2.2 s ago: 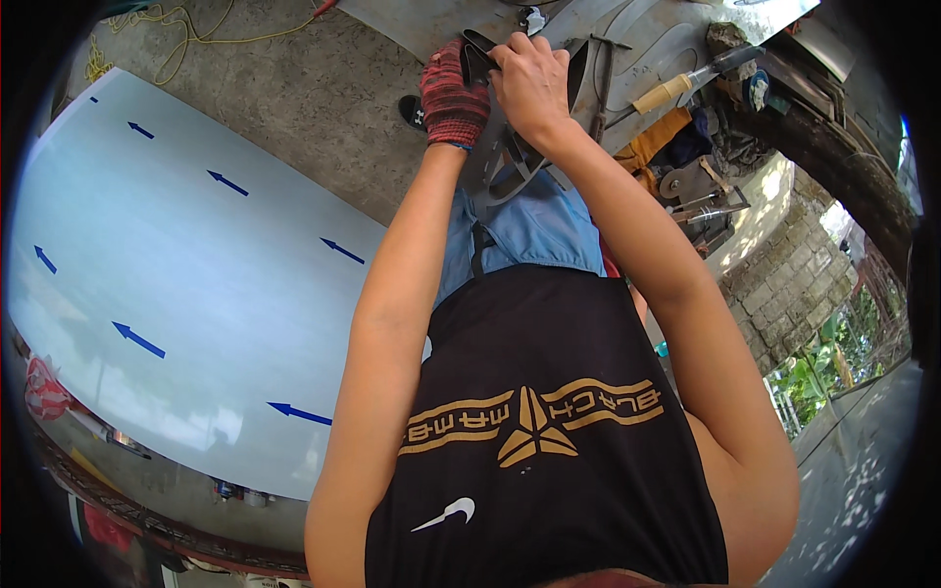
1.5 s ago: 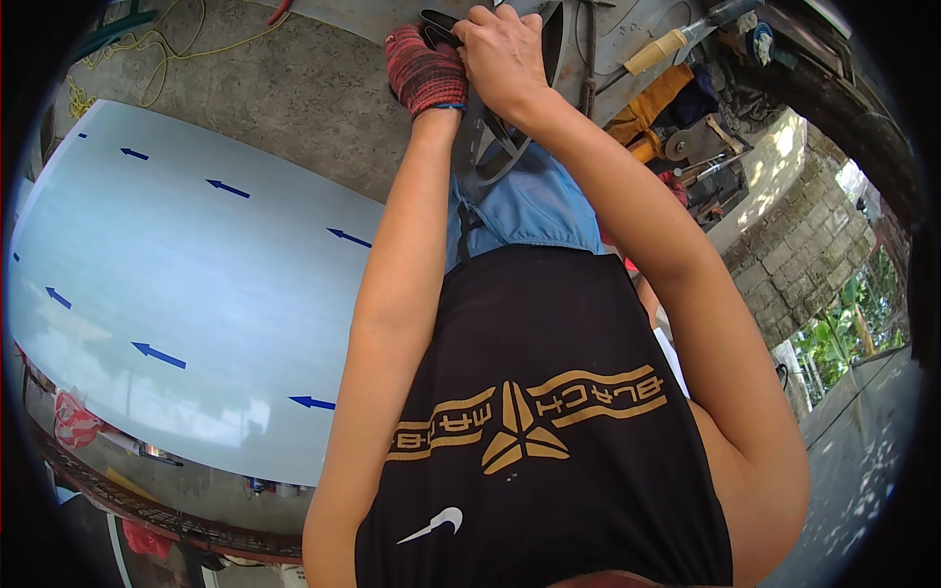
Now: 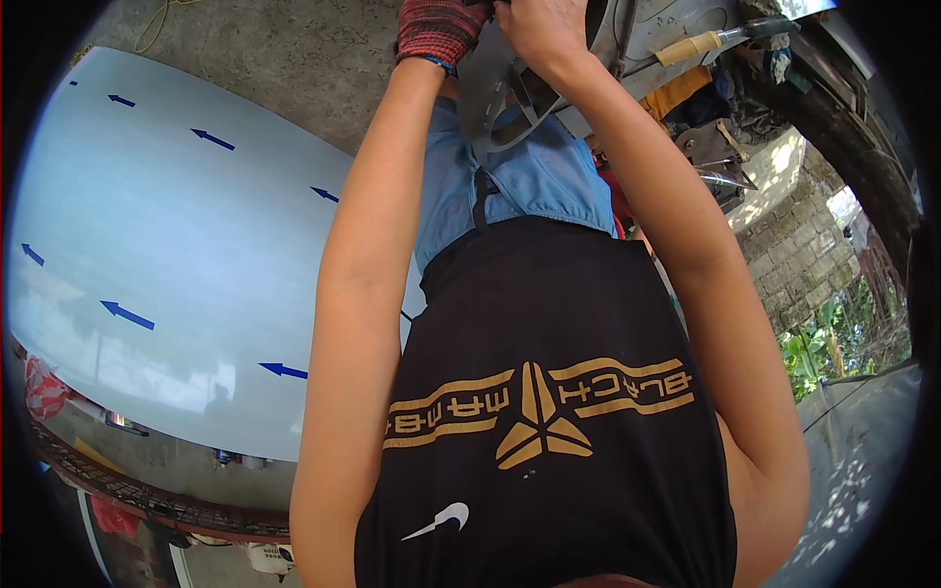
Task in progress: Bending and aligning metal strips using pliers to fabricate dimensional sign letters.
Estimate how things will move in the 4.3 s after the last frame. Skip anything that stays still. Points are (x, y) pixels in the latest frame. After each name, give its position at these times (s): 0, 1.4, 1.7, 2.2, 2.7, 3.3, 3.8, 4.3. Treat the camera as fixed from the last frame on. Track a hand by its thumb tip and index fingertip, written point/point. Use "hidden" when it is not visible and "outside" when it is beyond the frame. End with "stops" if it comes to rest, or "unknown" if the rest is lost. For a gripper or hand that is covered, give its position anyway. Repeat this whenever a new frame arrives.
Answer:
oval sheet-metal sign letter: (503, 81) (510, 81) (510, 78) (533, 51) stops
left hand: outside (479, 3)/outside (466, 31)/(440, 6) (448, 52)/(423, 35) (446, 65)/(423, 48) (432, 103)/(408, 85) (354, 154)/(346, 143) (344, 149)/(338, 136)
right hand: (504, 3)/outside (501, 0)/outside (498, 4)/outside (592, 22)/(585, 6) (615, 69)/(609, 54) (605, 80)/(595, 66) (546, 155)/(540, 140) (527, 203)/(526, 191)

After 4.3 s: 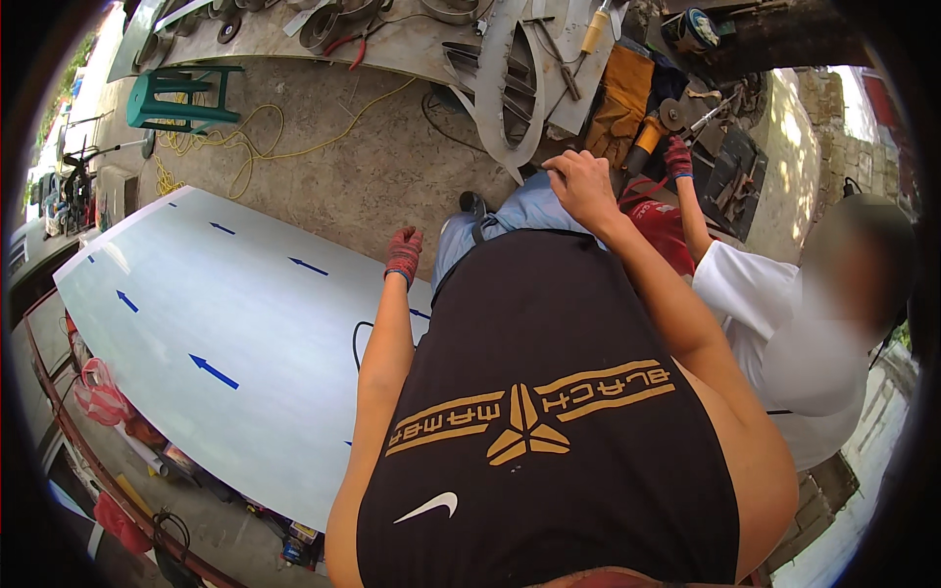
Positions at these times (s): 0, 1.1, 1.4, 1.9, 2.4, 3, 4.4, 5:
long metal bar tool with white ties: hidden (713, 105) (713, 105) (713, 105) (713, 105) (713, 105) (703, 114) (710, 125)
left hand: (419, 230)/(413, 226) (438, 190)/(430, 187) (432, 164)/(425, 162) (424, 177)/(419, 174) (432, 171)/(426, 169) (429, 172)/(424, 171) (425, 192)/(418, 187) (447, 113)/(417, 96)
right hand: (553, 175)/(549, 169) (602, 161)/(597, 158) (592, 162)/(588, 157) (587, 164)/(583, 161) (592, 166)/(588, 164) (590, 158)/(586, 157) (680, 133)/(692, 145) (687, 140)/(695, 154)

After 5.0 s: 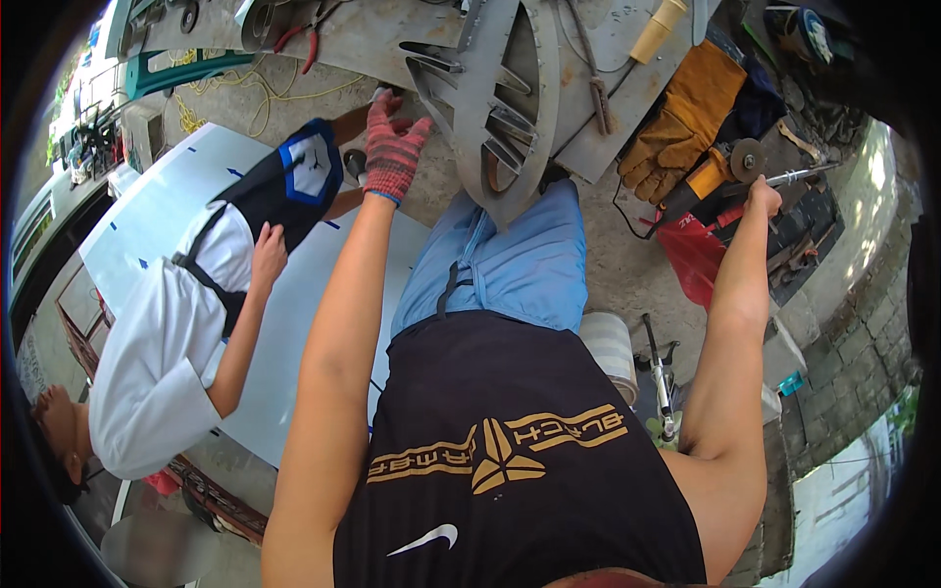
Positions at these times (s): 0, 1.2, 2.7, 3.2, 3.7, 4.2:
oval sheet-metal sign letter: (493, 96) (497, 109) (495, 136) stops
long metal bar tool with white ties: (791, 176) (813, 185) (494, 145) stops
left hand: (427, 120)/(392, 94) (457, 92)/(409, 52) (451, 77)/(437, 81) (452, 76)/(437, 79) (444, 79)/(435, 81) (451, 73)/(437, 78)
right hand: (758, 173)/(763, 191) (789, 182)/(791, 206) (577, 172)/(560, 130) stops

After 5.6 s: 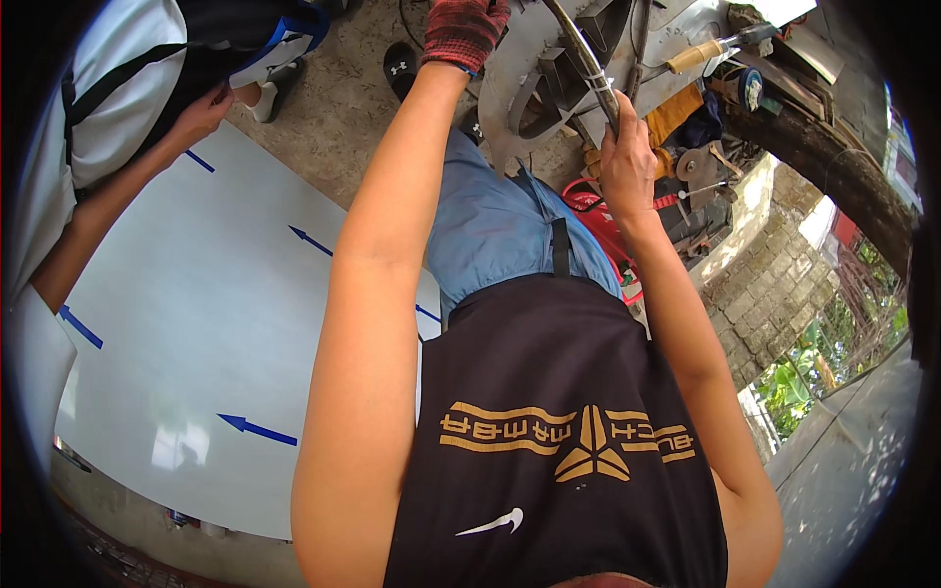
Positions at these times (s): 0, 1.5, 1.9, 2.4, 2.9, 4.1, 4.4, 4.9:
oval sheet-metal sign letter: (537, 73) (564, 49) (566, 34) (540, 28) (533, 20) (538, 23) (560, 30) (563, 33)
long metal bar tool with white ties: (594, 73) (763, 159) (747, 245) (731, 214) (727, 197) stops
left hand: outside/(480, 4) outside (464, 4)/outside outside outside outside outside (471, 3)/outside
right hand: (608, 128)/(619, 93) (703, 197)/(715, 188) (690, 243)/(692, 244) (687, 206)/(691, 214) (686, 187)/(690, 196) (685, 185)/(690, 201) (708, 205)/(709, 212) (681, 123)/(687, 110)

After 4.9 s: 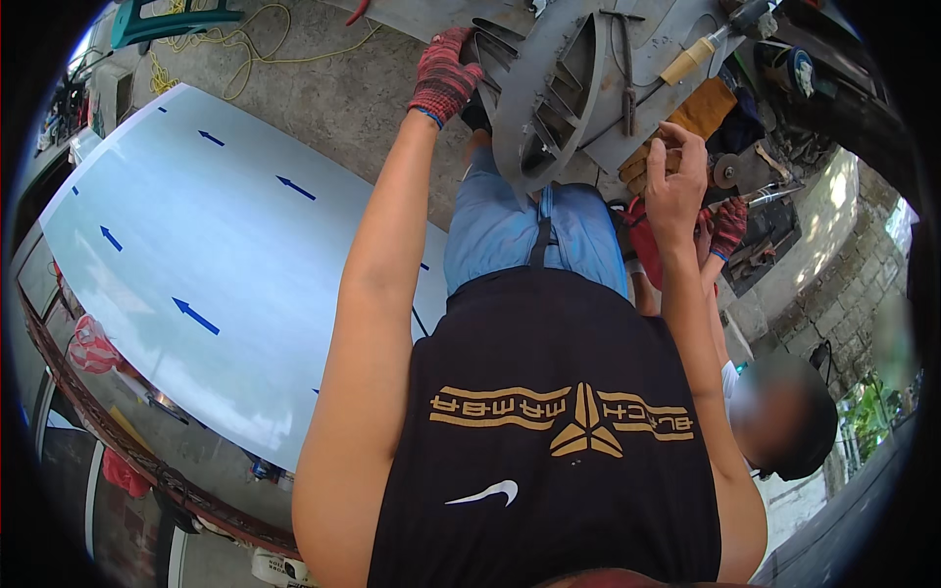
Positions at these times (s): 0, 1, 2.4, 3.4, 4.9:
left hand: (478, 64)/(468, 30) (507, 87)/(485, 34) (472, 186)/(475, 173) (451, 180)/(455, 172) (516, 47)/(542, 25)
right hand: (664, 142)/(670, 127) (565, 70)/(568, 58) (555, 161)/(561, 147) (551, 242)/(556, 230) (486, 96)/(512, 87)

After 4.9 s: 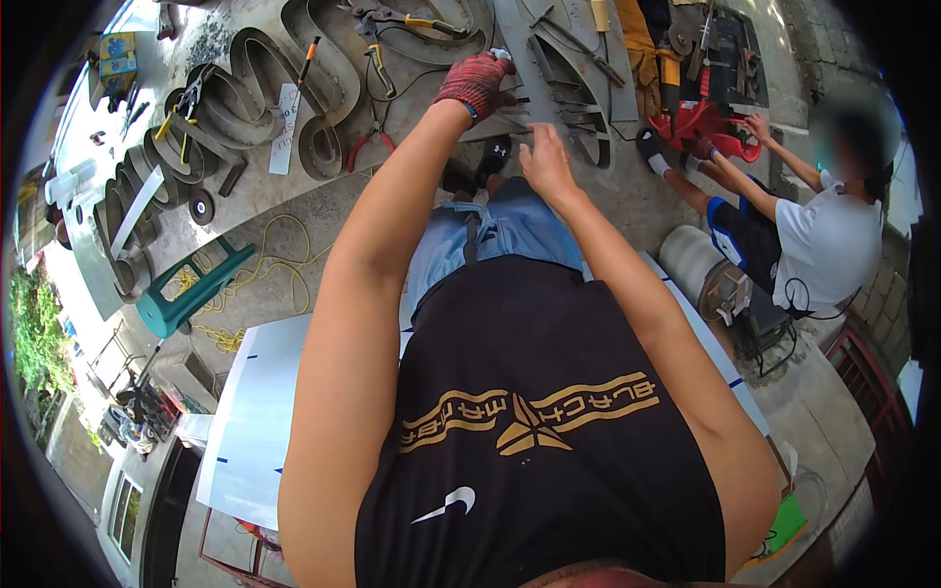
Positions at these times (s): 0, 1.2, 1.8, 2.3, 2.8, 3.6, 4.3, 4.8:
oval sheet-metal sign letter: (556, 91) (556, 91) (556, 91) (556, 91) (556, 91) (569, 118) (569, 120) (563, 111)
left hand: (509, 99)/(505, 70) (511, 110)/(481, 89) (517, 110)/(484, 92) (498, 123)/(472, 103) (480, 131)/(470, 126) (497, 134)/(488, 143) (499, 133)/(490, 139) (488, 130)/(473, 140)
right hand: (524, 145)/(531, 125) (481, 131)/(486, 140) (438, 116)/(452, 114) (476, 153)/(478, 140) (526, 151)/(532, 129) (526, 150)/(527, 126) stops

